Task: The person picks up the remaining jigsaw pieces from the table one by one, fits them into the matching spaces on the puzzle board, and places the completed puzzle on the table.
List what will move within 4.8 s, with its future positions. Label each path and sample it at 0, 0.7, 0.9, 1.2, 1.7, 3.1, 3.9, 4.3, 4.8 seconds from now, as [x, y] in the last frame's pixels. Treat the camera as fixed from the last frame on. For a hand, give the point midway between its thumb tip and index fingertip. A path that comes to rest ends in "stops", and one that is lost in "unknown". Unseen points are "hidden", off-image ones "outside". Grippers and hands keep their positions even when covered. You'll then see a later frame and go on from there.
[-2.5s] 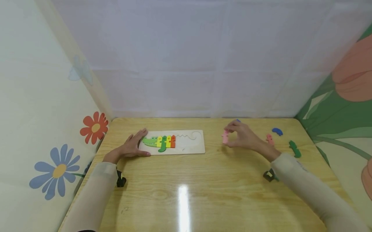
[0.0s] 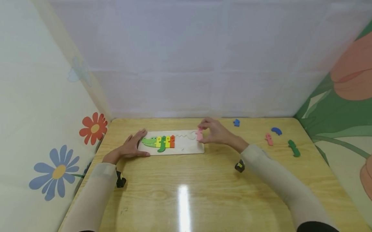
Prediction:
light pink puzzle piece: [200, 135] [193, 134] [192, 133] [189, 134] [187, 136] [179, 139] [177, 141] stops
right hand: [193, 135] [186, 134] [185, 134] [183, 135] [180, 136] [171, 139] [170, 142] stops

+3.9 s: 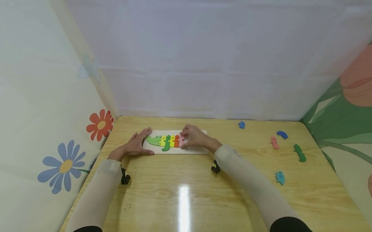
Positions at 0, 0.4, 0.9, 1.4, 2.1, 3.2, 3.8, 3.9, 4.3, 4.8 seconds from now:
right hand: [174, 141] [174, 141] [173, 142] [173, 142] [174, 142] [183, 143] [190, 144] [193, 145] [197, 147] [207, 148]

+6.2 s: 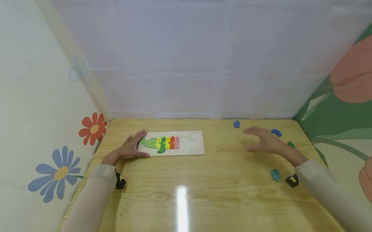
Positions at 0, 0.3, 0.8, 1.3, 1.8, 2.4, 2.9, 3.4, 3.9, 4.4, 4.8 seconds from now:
right hand: [239, 141] [244, 140] [255, 137] [260, 137] [262, 138] stops

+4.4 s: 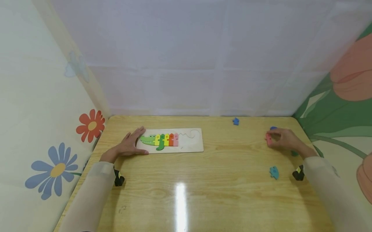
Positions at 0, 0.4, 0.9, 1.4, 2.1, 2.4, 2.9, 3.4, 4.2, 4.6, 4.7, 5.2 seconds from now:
dark pink puzzle piece: [269, 139] [267, 139] [264, 139] [261, 139] [257, 138] [254, 136] [250, 135] [245, 136] [237, 136] [233, 135] [232, 136] [226, 135]
right hand: [262, 139] [260, 139] [258, 139] [254, 138] [250, 136] [247, 135] [243, 135] [238, 135] [230, 135] [226, 135] [225, 135] [218, 136]

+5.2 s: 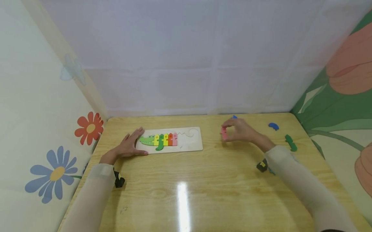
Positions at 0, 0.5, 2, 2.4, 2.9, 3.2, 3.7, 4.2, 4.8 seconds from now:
dark pink puzzle piece: [224, 133] [218, 134] [196, 138] [191, 138] [187, 138] [184, 138] [182, 138] stops
right hand: [217, 134] [211, 134] [188, 139] [184, 139] [179, 139] [177, 139] [174, 139] stops

